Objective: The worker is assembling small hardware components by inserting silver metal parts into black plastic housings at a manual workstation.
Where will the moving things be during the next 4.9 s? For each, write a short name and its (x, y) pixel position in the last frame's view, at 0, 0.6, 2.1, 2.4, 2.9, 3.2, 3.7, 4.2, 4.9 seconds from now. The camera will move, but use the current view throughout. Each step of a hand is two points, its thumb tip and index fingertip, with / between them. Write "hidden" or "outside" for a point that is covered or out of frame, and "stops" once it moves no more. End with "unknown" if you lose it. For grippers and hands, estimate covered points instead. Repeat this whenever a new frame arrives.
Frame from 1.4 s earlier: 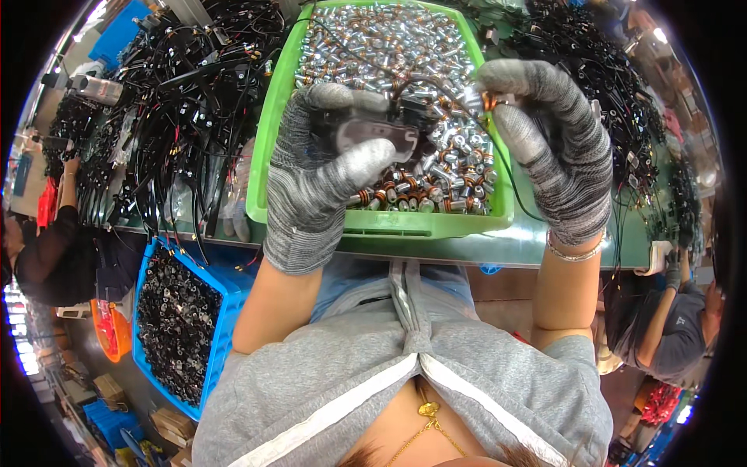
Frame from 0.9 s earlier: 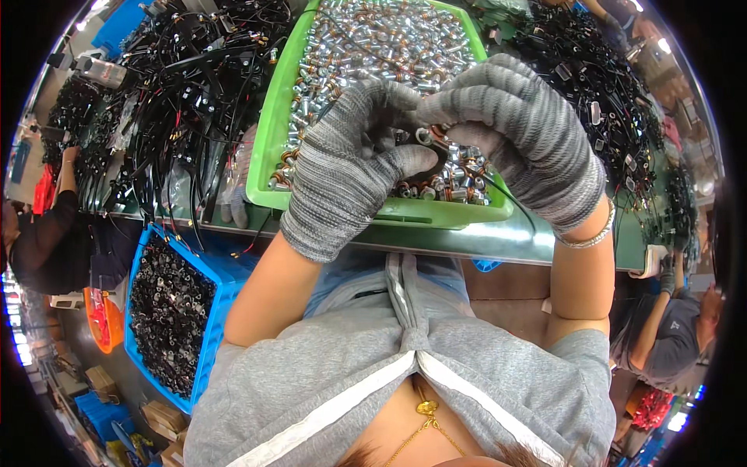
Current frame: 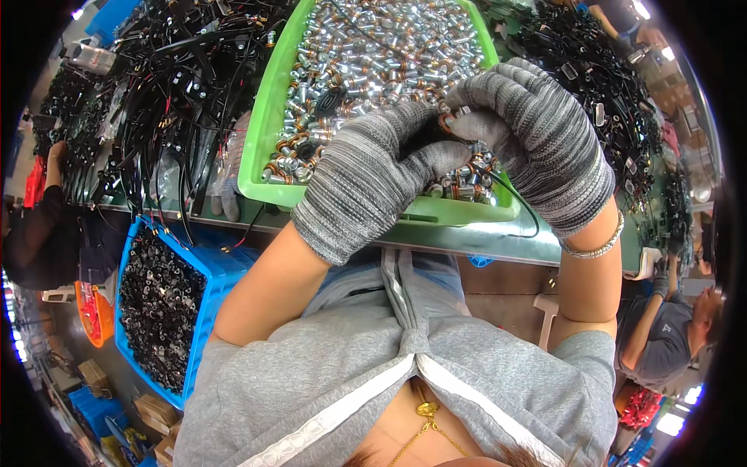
black plastic housing with cable: (423, 135) (426, 138) (550, 162) (568, 170) hidden hidden hidden hidden hidden
black plastic housing with cable: hidden hidden hidden hidden (334, 279) (233, 329) (125, 376) (164, 319) (180, 296)
left hand: (457, 161)/(445, 120) (464, 163)/(457, 136) (513, 117)/(513, 91) (505, 289)/(493, 217) (266, 302)/(356, 204) (102, 357)/(76, 350) (96, 361)/(88, 372) (164, 355)/(128, 309) (188, 326)/(147, 266)
right hand: (468, 122)/(463, 93) (448, 134)/(453, 109) (539, 173)/(560, 151) (555, 186)/(576, 157) (489, 170)/(483, 122) (408, 154)/(402, 92) (404, 158)/(400, 112) (386, 160)/(392, 118) (370, 178)/(364, 143)

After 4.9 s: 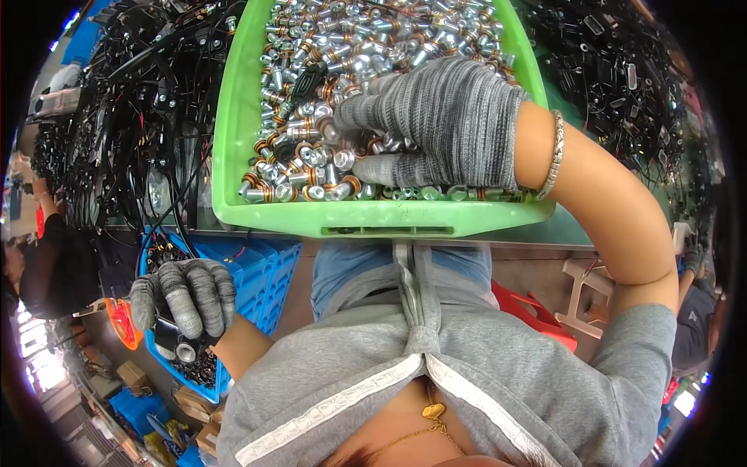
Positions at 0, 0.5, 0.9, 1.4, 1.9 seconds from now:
black plastic housing with cable: (179, 337) (217, 329) (315, 336) (445, 288) (538, 238)
handful of silver bolts: hidden (394, 70) (595, 100) (512, 158) (529, 155)
left hand: (195, 360)/(137, 322) (194, 365)/(187, 293) (285, 379)/(329, 270) (430, 323)/(463, 256) (529, 268)/(552, 224)
right hand: (369, 173)/(359, 128) (366, 90)/(358, 74) (619, 35)/(583, 29) (507, 157)/(508, 137) (532, 159)/(542, 133)

